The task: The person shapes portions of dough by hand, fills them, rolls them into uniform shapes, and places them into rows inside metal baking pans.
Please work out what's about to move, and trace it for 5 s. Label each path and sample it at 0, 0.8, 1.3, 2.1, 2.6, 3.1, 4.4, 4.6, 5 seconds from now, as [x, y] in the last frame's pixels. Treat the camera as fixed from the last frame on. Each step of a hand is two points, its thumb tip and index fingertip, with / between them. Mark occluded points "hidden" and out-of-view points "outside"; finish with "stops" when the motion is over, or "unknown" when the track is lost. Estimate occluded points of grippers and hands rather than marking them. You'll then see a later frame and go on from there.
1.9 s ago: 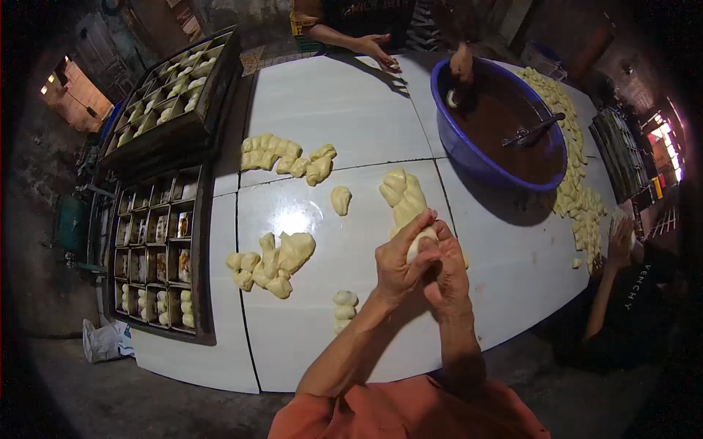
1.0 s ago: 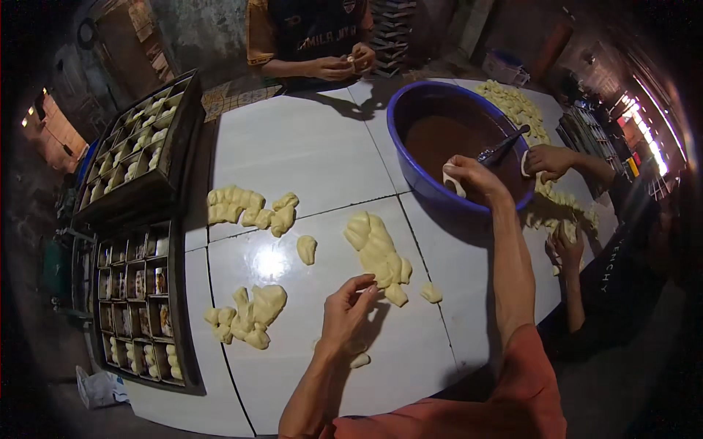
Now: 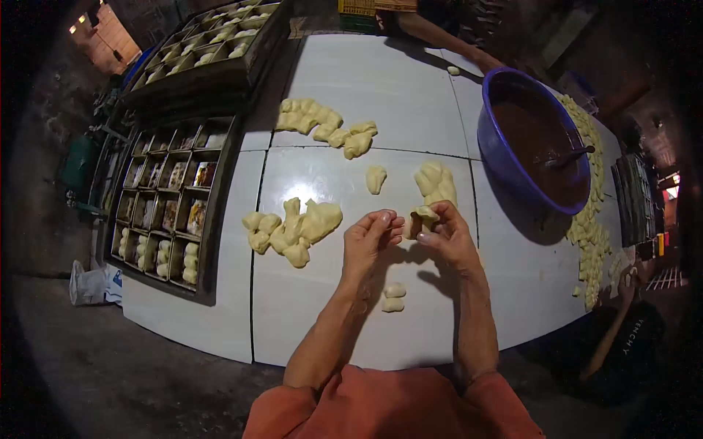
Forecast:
pale dough portion: [422, 221] [401, 227] [405, 235] [394, 281] [389, 282] [388, 290] [173, 204] stops
row of three dough rolls: [359, 287] [359, 287] [359, 287] [359, 287] [366, 293] [351, 300] [158, 212] [148, 214] [148, 214]
pair of dough rolls: [393, 297] [393, 297] [393, 297] [393, 297] [387, 299] [379, 304] [169, 219] stops
left hand: [384, 212]/[394, 214] [399, 233]/[399, 221] [401, 238]/[404, 228] [369, 290]/[361, 249] [363, 299]/[368, 277] [346, 305]/[354, 289] [162, 227]/[166, 203] [149, 228]/[145, 202] [177, 272]/[172, 247]
right hand: [420, 232]/[424, 210] [401, 237]/[401, 232] [404, 246]/[410, 233] [403, 281]/[401, 275] [386, 318]/[389, 278] [381, 311]/[386, 285] [174, 217]/[180, 196] [296, 168]/[314, 157] [381, 180]/[387, 174]

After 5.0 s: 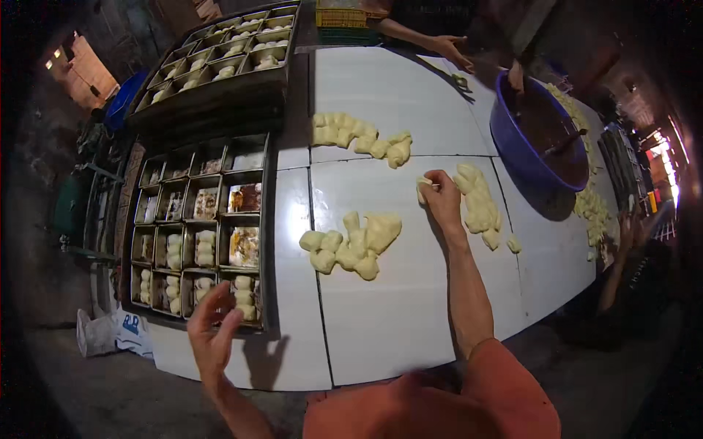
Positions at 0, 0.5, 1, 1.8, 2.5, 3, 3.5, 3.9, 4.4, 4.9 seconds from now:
pale dough portion: [423, 189] [441, 264] [466, 254] [537, 152] [546, 156] [452, 241] [422, 252] [410, 272] [418, 284] [409, 296]
left hand: [238, 312]/[223, 284] [434, 266]/[427, 257] [467, 248]/[444, 216] [448, 247]/[439, 235] [468, 248]/[462, 239] [432, 241]/[437, 240] [418, 258]/[415, 249] [405, 257]/[403, 249] [412, 280]/[417, 271] [398, 286]/[395, 281]
right hand: [422, 185]/[425, 178] [443, 259]/[433, 249] [459, 257]/[459, 250] [535, 151]/[533, 149] [541, 140]/[540, 144] [463, 228]/[456, 219] [422, 258]/[422, 249] [417, 280]/[411, 264] [417, 273]/[426, 266] [414, 295]/[412, 287]

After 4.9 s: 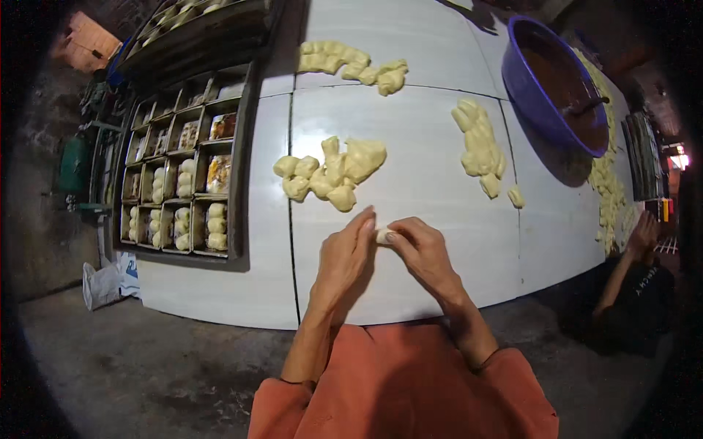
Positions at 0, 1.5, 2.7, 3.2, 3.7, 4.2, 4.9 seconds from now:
pale dough portion: [491, 185] [460, 210] [536, 112] [414, 175] [395, 196] [395, 201] [391, 216]
left hand: [373, 224]/[374, 218] [482, 225]/[465, 177] [480, 174]/[478, 169] [396, 176]/[400, 171] [390, 174]/[391, 169] [391, 194]/[396, 189] [387, 224]/[374, 203]
right hand: [393, 236]/[392, 228] [474, 200]/[466, 188] [540, 94]/[536, 93] [412, 196]/[418, 160] [395, 187]/[389, 180] [394, 199]/[400, 188] [401, 210]/[399, 207]

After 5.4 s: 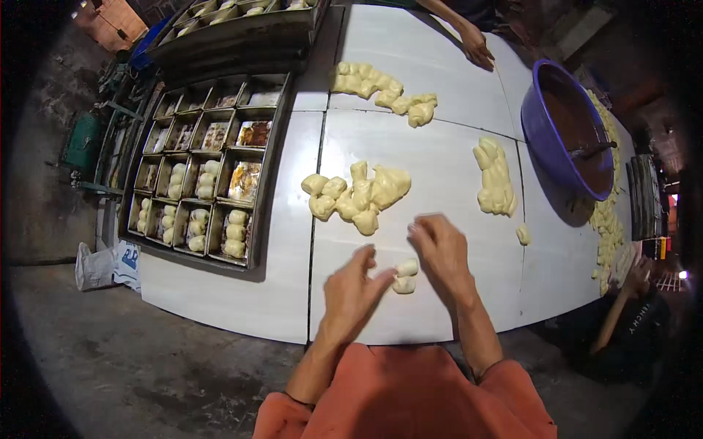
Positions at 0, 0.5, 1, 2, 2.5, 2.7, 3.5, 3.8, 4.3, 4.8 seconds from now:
pale dough portion: [397, 181] [424, 189] [441, 194] [569, 173] [557, 151] [570, 150] [542, 169] [466, 204] [427, 225] [424, 225]
left hand: [391, 272]/[371, 250] [399, 205]/[389, 182] [428, 210]/[420, 190] [517, 231]/[505, 192] [480, 227]/[475, 220] [493, 226]/[488, 218] [508, 200]/[506, 197] [448, 201]/[454, 202] [422, 202]/[423, 201] [420, 225]/[421, 217]
right hand: [414, 228]/[417, 224] [432, 185]/[429, 178] [450, 196]/[442, 186] [578, 166]/[575, 163] [555, 150]/[553, 154] [569, 134]/[566, 139] [549, 146]/[544, 147] [477, 197]/[470, 185] [429, 213]/[423, 210] [430, 225]/[429, 218]

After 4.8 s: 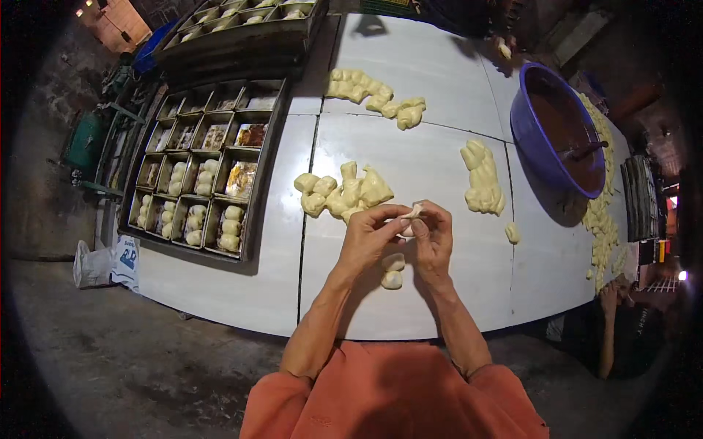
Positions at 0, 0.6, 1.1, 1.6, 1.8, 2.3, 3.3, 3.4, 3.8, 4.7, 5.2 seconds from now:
pale dough portion: [410, 221] [398, 243] [402, 257] stops
pale dough portion: [376, 187] [376, 187] [376, 187] [395, 189] [395, 186] [394, 196] [446, 200] [444, 208] [500, 214] [548, 156] [521, 196]
left hand: [405, 221]/[407, 214] [387, 235]/[381, 224] [374, 251]/[364, 235] [384, 205]/[380, 189] [388, 202]/[386, 182] [391, 201]/[388, 194] [430, 211]/[417, 188] [437, 211]/[428, 199] [506, 219]/[496, 183] [476, 222]/[468, 211] [507, 199]/[511, 204]
right hand: [415, 220]/[415, 214] [403, 247]/[403, 237] [398, 210]/[403, 198] [395, 199]/[395, 182] [392, 195]/[393, 178] [399, 195]/[395, 186] [449, 202]/[443, 189] [447, 207]/[444, 199] [493, 216]/[493, 201] [543, 157]/[543, 162] [532, 181]/[526, 178]

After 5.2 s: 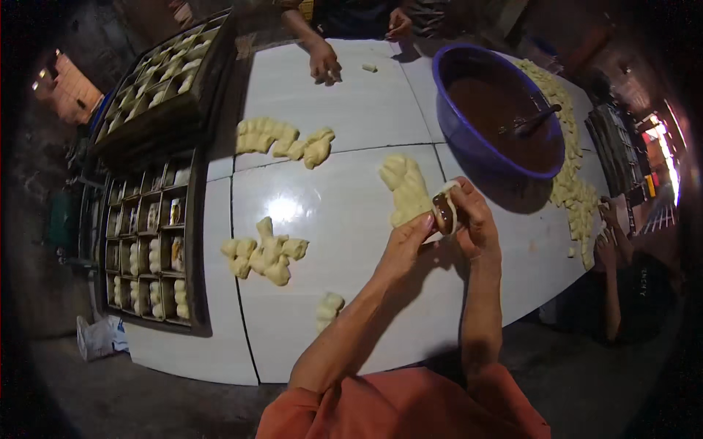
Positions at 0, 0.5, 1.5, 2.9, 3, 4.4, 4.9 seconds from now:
pale dough portion: [445, 210] [371, 246] [358, 283] [364, 319] [365, 319] hidden hidden
pale dough portion: [457, 244] [457, 244] [457, 244] [457, 244] [457, 244] [482, 154] [478, 139]
left hand: [428, 217]/[442, 217] [360, 248]/[363, 239] [354, 277]/[364, 266] [358, 324]/[361, 318] [358, 323]/[362, 319] [406, 262]/[392, 226] [384, 263]/[380, 250]
right hand: [457, 187]/[452, 184] [371, 262]/[375, 237] [358, 274]/[368, 267] [418, 280]/[423, 262] [439, 260]/[446, 243] [492, 144]/[487, 142] [474, 148]/[473, 149]

